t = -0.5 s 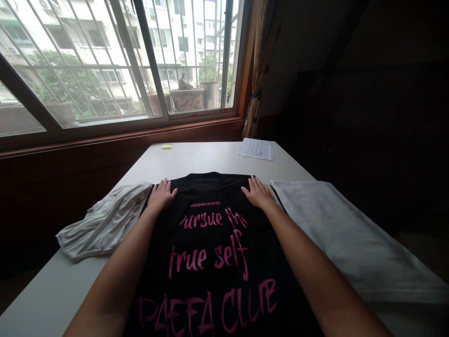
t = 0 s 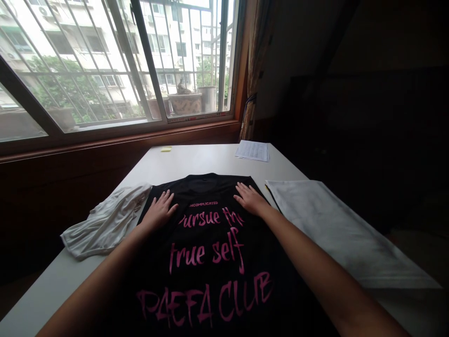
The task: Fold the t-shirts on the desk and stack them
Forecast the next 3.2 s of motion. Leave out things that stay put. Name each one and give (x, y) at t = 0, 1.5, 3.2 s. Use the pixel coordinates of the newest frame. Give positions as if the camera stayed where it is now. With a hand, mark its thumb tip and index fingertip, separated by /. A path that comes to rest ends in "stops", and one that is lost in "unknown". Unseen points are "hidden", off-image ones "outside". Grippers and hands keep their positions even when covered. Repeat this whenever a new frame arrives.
black t-shirt with pink lettering: (207, 265) (207, 265) (245, 265)
left hand: (175, 205)/(173, 194) (124, 282)/(114, 257) (161, 220)/(162, 209)
right hand: (235, 196)/(235, 187) (306, 297)/(315, 307) (374, 219)/(362, 201)

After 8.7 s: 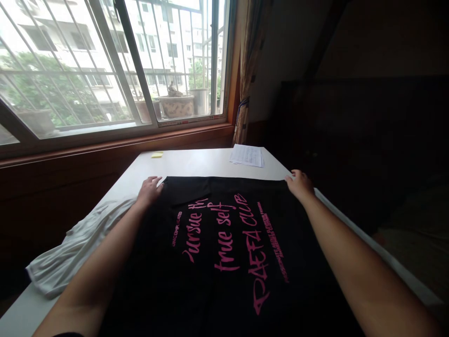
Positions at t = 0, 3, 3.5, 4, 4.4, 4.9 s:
black t-shirt with pink lettering: (226, 243) hidden (232, 235) (225, 227) stops

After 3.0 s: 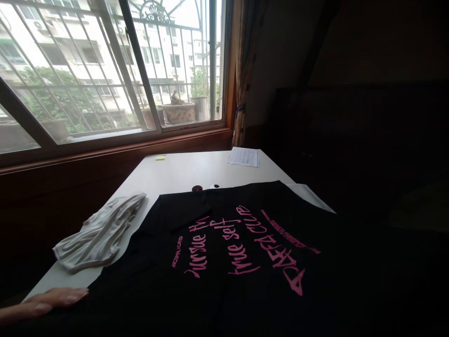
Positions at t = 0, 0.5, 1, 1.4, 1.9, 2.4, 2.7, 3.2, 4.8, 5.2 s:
black t-shirt with pink lettering: hidden (225, 222) (223, 222) (221, 219) (220, 219) (220, 218) (221, 217) (222, 219) (220, 259) (219, 260)

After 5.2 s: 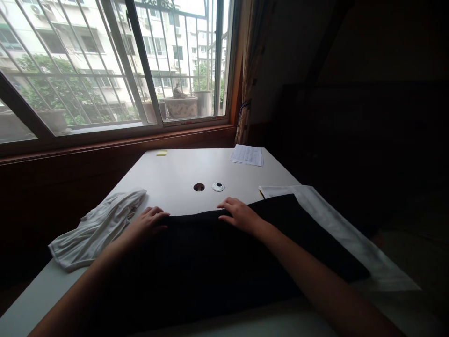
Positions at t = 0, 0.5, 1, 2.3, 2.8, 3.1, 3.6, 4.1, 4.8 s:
left hand: (165, 225)/(169, 218) (163, 229)/(167, 227) (161, 223)/(162, 219) (161, 222)/(163, 217) (161, 222)/(163, 219) (161, 222)/(163, 219) (161, 222)/(163, 219) (160, 222)/(163, 219) (158, 216)/(164, 208)
right hand: (221, 218)/(218, 210) (213, 225)/(210, 219) (242, 217)/(246, 211) (298, 193)/(297, 199) (292, 200)/(298, 196) (291, 200)/(295, 200) (292, 201)/(294, 200) (301, 190)/(300, 192) (291, 194)/(291, 187)

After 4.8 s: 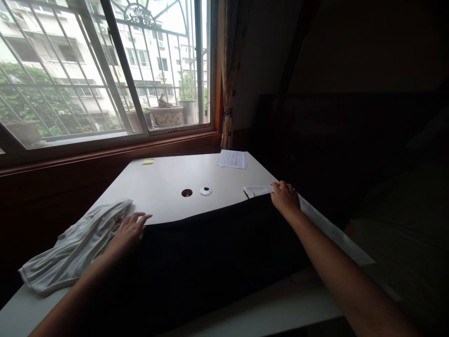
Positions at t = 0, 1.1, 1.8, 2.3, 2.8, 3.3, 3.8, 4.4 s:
left hand: (145, 225)/(151, 217) (150, 229)/(152, 217) (146, 226)/(150, 218) (142, 224)/(147, 219) (143, 224)/(146, 223) (143, 224)/(146, 224) (144, 225)/(147, 225) (151, 231)/(150, 227)
right hand: (271, 192)/(270, 186) (266, 203)/(264, 195) (272, 202)/(269, 196) (276, 201)/(272, 197) (277, 202)/(275, 197) (277, 202)/(276, 198) (278, 201)/(278, 198) (278, 202)/(281, 203)

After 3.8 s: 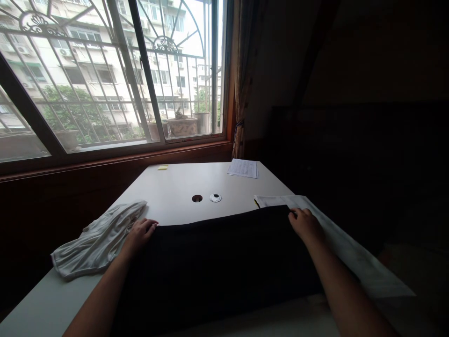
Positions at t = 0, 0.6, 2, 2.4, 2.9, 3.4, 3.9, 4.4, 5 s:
left hand: (156, 225)/(158, 225) (162, 231)/(161, 228) (145, 232)/(142, 233) (151, 227)/(158, 222) (223, 252)/(223, 230) (177, 240)/(182, 223) (135, 249)/(138, 230) (99, 310)/(86, 285) (113, 299)/(104, 276)
right hand: (292, 213)/(292, 210) (291, 214)/(295, 215) (291, 214)/(297, 215) (291, 214)/(296, 215) (291, 214)/(294, 213) (291, 215)/(294, 214) (290, 214)/(294, 214) (289, 215)/(297, 214) (302, 210)/(309, 206)

